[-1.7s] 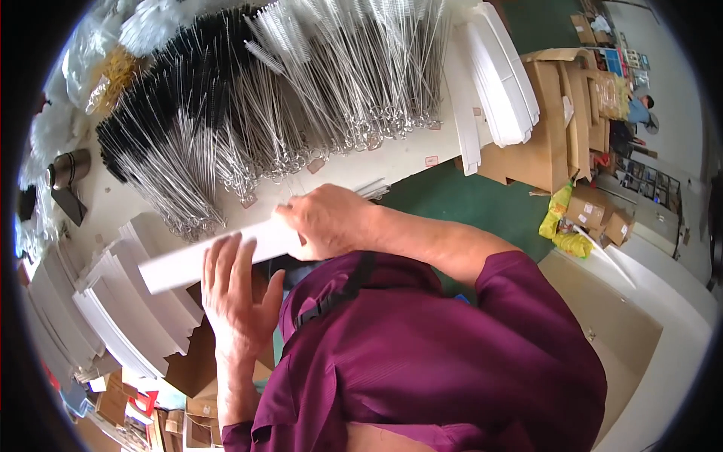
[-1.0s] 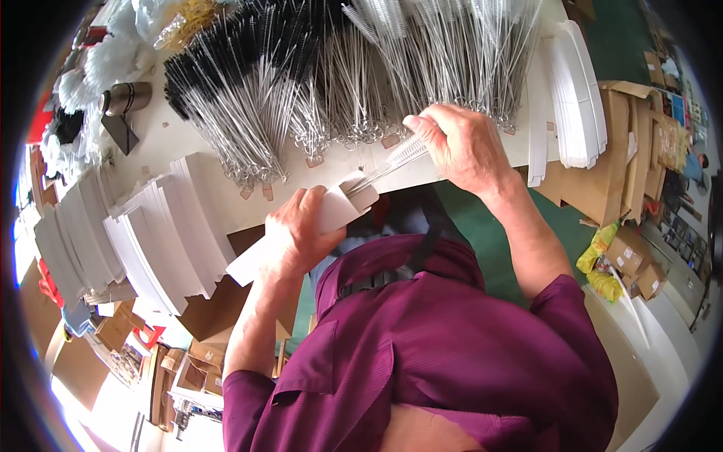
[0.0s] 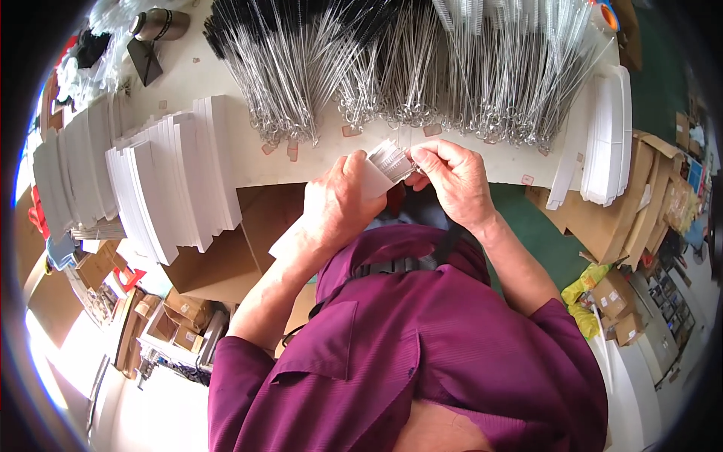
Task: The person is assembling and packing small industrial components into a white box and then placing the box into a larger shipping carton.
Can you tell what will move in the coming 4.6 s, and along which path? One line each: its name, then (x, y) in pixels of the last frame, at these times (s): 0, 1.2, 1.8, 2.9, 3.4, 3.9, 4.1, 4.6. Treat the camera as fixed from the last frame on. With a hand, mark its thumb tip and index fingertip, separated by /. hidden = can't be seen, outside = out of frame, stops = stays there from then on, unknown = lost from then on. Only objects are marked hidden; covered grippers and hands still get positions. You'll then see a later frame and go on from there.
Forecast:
long white cardboard box: (339, 207) (338, 214) (347, 210) (365, 201) (366, 202) (366, 202) (370, 202) (375, 200)
left hand: (376, 187)/(362, 163) (380, 195)/(367, 168) (385, 196)/(369, 167) (400, 202)/(373, 159) (401, 199)/(373, 157) (400, 195)/(377, 158) (395, 201)/(381, 169) (398, 198)/(374, 157)
right hand: (416, 155)/(408, 153) (405, 167)/(407, 161) (396, 176)/(401, 169) (405, 187)/(393, 176) (405, 188)/(395, 181) (404, 176)/(398, 161) (403, 181)/(398, 171) (390, 183)/(390, 171)

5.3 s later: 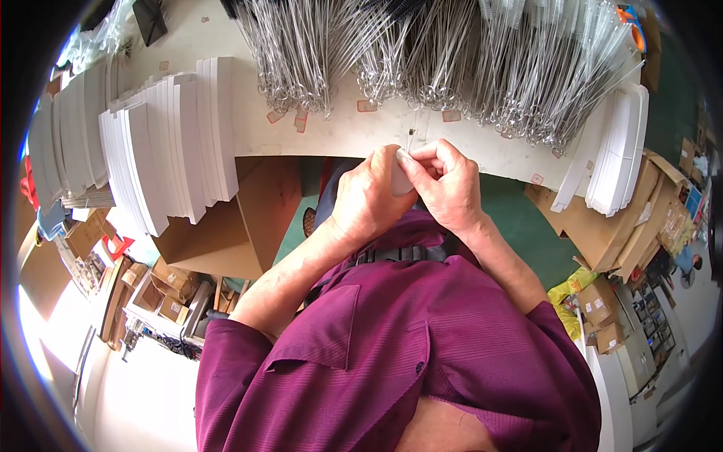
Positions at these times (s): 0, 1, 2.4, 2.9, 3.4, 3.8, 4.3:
long white cardboard box: (393, 185) (390, 186) (344, 199) (237, 143) (230, 122) (250, 123) (250, 123)
left hand: (417, 181)/(398, 151) (409, 183)/(394, 147) (363, 195)/(350, 180) (246, 134)/(233, 134) (237, 123)/(225, 113) (298, 120)/(289, 114) (325, 131)/(309, 135)
right hand: (404, 161)/(412, 160) (411, 167)/(411, 163) (408, 143)/(399, 127) (410, 152)/(408, 149) (416, 157)/(412, 153) (432, 152)/(431, 151) (537, 168)/(536, 168)

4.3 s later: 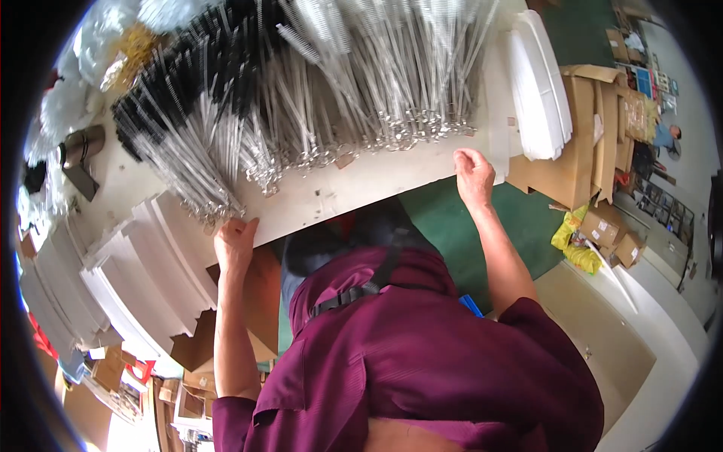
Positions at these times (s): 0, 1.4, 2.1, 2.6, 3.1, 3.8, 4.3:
long white cardboard box: (497, 113) (482, 116) (348, 172) (320, 254) (278, 234) (255, 239) (259, 238)
left hand: (254, 221)/(245, 229) (243, 222)/(236, 229) (348, 249)/(361, 213) (334, 251)/(336, 206) (315, 216)/(300, 175) (302, 209)/(287, 169) (311, 212)/(302, 174)
right hand: (456, 153)/(457, 153) (478, 150)/(488, 146) (400, 199)/(409, 194) (371, 220)/(371, 208) (372, 200)/(380, 164) (338, 190)/(346, 160) (346, 174)/(340, 182)

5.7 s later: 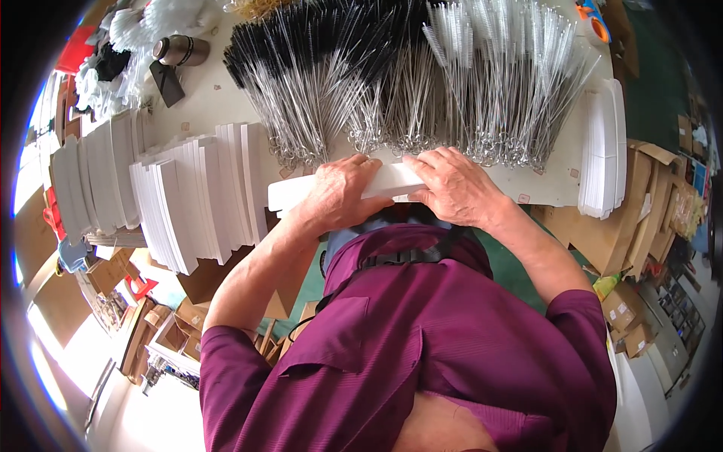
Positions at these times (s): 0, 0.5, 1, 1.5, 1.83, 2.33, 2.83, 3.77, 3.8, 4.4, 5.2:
long white cardboard box: (378, 183) (393, 183) (406, 212) (410, 215) (403, 213) (399, 216) (398, 211) (388, 224) (387, 224) (386, 201) (393, 213)
left hand: (385, 201)/(378, 165) (389, 203)/(385, 173) (409, 214)/(400, 214) (403, 227)/(397, 227) (407, 226)/(392, 238) (406, 219)/(407, 227) (400, 219)/(394, 228) (387, 209)/(387, 233) (387, 209)/(389, 232) (396, 203)/(388, 224) (401, 215)/(382, 228)
right hand: (414, 193)/(411, 158) (415, 195)/(408, 164) (402, 190)/(421, 195) (405, 206)/(421, 209) (397, 203)/(418, 207) (392, 199)/(420, 201) (397, 198)/(422, 199) (385, 185)/(412, 191) (385, 185)/(412, 191) (386, 173)/(415, 173) (389, 181)/(414, 188)

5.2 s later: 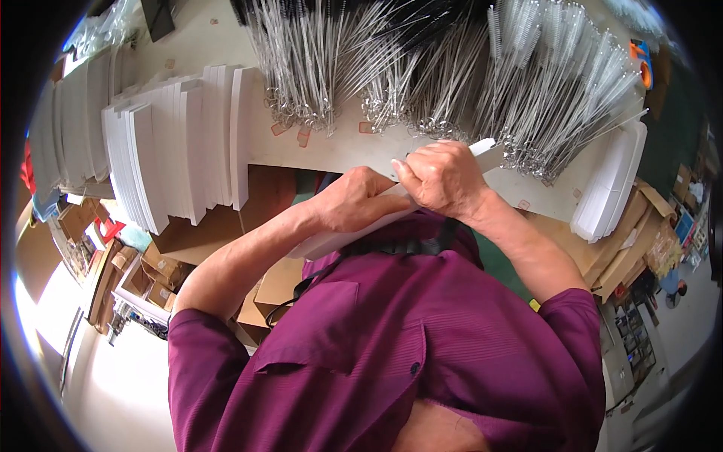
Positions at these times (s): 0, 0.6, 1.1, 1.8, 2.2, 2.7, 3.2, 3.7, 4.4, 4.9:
long white cardboard box: (398, 201) (397, 201) (407, 194) (390, 194) (364, 215) (352, 196) (355, 203) (350, 222) (349, 231) (352, 231)
left hand: (406, 207)/(380, 213) (390, 207)/(373, 213) (341, 211)/(328, 211) (404, 188)/(381, 192) (417, 210)/(410, 217) (402, 188)/(388, 154) (399, 196)/(381, 148) (401, 207)/(395, 153) (405, 196)/(397, 167) (404, 197)/(390, 162)
right hand: (400, 166)/(425, 178) (434, 149)/(456, 166) (461, 144)/(483, 165) (413, 149)/(439, 166) (417, 155)/(447, 173) (467, 131)/(474, 132) (434, 169)/(443, 147) (414, 187)/(413, 185) (406, 191)/(410, 169) (400, 184)/(400, 176)

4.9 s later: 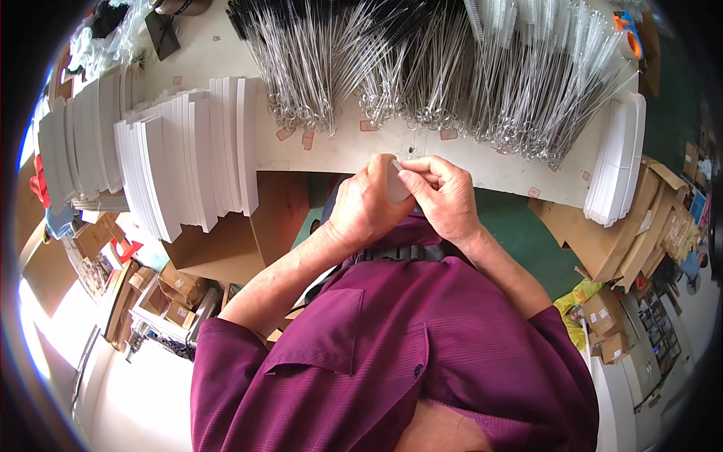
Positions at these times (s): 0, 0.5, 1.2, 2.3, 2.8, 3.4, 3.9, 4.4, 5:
long white cardboard box: (360, 227) (366, 223) (372, 215) (335, 215) (273, 193) (233, 160) (227, 157) stops
few black-bristled wire brushes: hidden hidden hidden hidden hidden hidden hidden (320, 74) (343, 92)
left hand: (410, 190)/(392, 155) (405, 198)/(390, 172) (400, 194)/(383, 163) (343, 200)/(338, 191) (267, 171)/(261, 171) (226, 135)/(216, 132) (331, 137)/(318, 131) (345, 142)/(339, 141) (368, 177)/(365, 169)
right hand: (403, 175)/(402, 167) (408, 170)/(412, 173) (399, 181)/(398, 159) (406, 166)/(400, 153) (409, 174)/(406, 171) (413, 176)/(411, 174) (413, 175)/(412, 176) (417, 173)/(416, 173) (381, 121)/(371, 134)

